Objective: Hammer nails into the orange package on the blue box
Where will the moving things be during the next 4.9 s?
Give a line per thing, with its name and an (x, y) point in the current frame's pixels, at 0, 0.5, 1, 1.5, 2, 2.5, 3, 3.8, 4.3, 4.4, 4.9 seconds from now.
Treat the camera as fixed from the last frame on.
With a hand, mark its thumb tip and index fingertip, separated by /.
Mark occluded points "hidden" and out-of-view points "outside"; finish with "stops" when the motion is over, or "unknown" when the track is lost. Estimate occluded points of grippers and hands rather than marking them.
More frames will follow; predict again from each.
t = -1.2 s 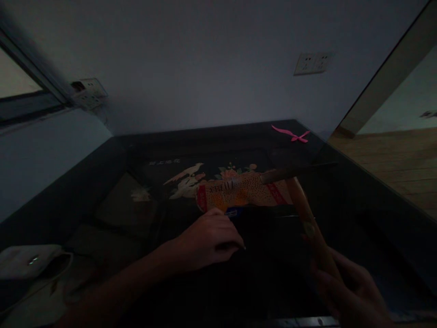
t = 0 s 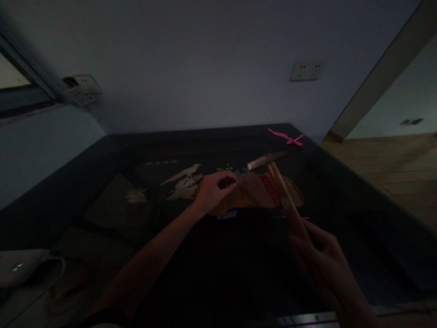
wooden-handled hammer: (287, 200) (278, 187) (275, 185) (271, 194) (270, 196) (268, 197) (273, 195) (274, 195) (266, 199) (270, 197) (270, 200)
right hand: (288, 233)/(285, 217) (277, 212)/(273, 199) (284, 217)/(278, 202) (294, 236)/(288, 224) (292, 238)/(279, 219) (292, 238)/(278, 218) (293, 235)/(279, 213) (292, 236)/(280, 215) (291, 236)/(276, 215) (292, 236)/(277, 216) (288, 238)/(273, 214)

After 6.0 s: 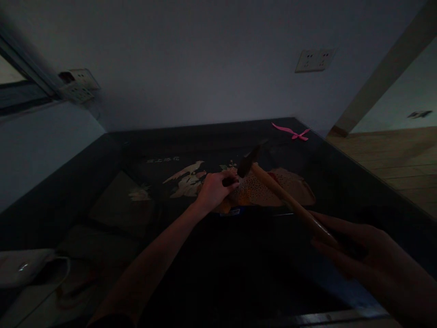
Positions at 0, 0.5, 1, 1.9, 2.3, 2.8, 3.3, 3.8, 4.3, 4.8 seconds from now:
wooden-handled hammer: (285, 196) (285, 197) (285, 196) (287, 193) (285, 193) (281, 194) (283, 195) (286, 196) (297, 196) (314, 231)
left hand: (236, 184)/(238, 182) (237, 187)/(238, 179) (234, 185)/(235, 183) (234, 186)/(234, 184) (237, 184)/(237, 183) (237, 185)/(235, 184) (237, 186)/(235, 185) (236, 185)/(235, 184) (237, 187)/(236, 183) (204, 182)/(206, 179)

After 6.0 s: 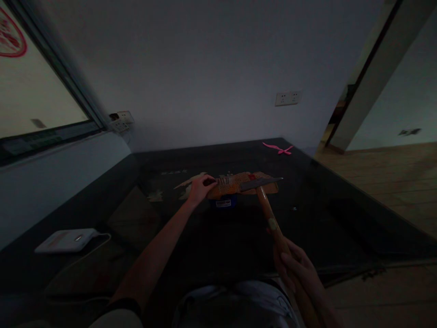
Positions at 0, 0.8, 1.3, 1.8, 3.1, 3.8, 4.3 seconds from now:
wooden-handled hammer: (270, 219) (265, 206) (260, 226) (253, 224) (252, 221) (262, 215) (264, 209)
orange cardboard package: (239, 185) (238, 187) (240, 183) (239, 182) (240, 182) (253, 175) (271, 164)
blue box: (223, 202) (223, 203) (224, 202) (223, 200) (226, 200) (235, 194) (256, 181)
left hand: (216, 183)/(215, 182) (217, 196)/(212, 174) (216, 204)/(214, 179) (211, 183)/(211, 182) (218, 203)/(213, 176) (229, 193)/(226, 176) (253, 180)/(247, 165)
right hand: (279, 251)/(268, 233) (273, 229)/(267, 210) (279, 236)/(268, 224) (272, 230)/(260, 221) (268, 226)/(257, 217) (275, 219)/(265, 213) (276, 212)/(266, 206)

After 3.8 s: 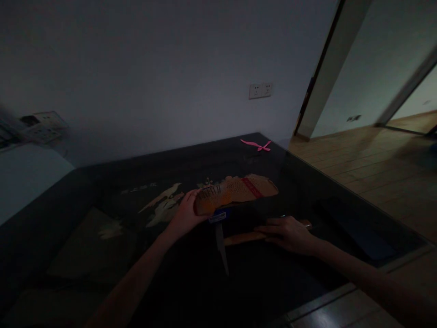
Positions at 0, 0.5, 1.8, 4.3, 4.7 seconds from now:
wooden-handled hammer: (251, 236) (253, 227) (246, 217) (250, 213) (250, 213)
orange cardboard package: (236, 191) (255, 171) (255, 170) (244, 172) (244, 172)
blue box: (217, 216) (240, 191) (241, 192) (229, 191) (229, 191)
left hand: (209, 213)/(203, 191) (237, 190)/(227, 172) (237, 188)/(226, 169) unknown
right hand: (267, 238)/(254, 231) (267, 228)/(255, 221) (259, 218)/(253, 212) (190, 258)/(181, 291) (181, 276)/(177, 297)

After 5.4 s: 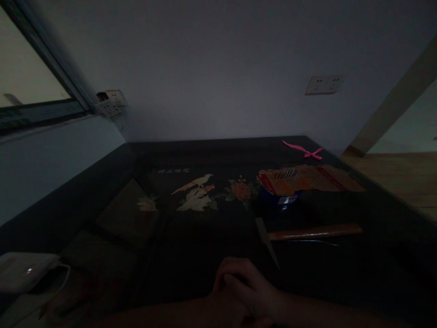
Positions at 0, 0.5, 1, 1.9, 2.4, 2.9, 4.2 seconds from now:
left hand: outside/(268, 318) (267, 319)/outside outside/(261, 324) outside outside outside outside
right hand: (221, 274)/(215, 296) (220, 280)/(214, 299) (236, 313)/(213, 288) (233, 304)/(213, 287) (233, 309)/(214, 290) (232, 307)/(214, 290) outside/(223, 289)

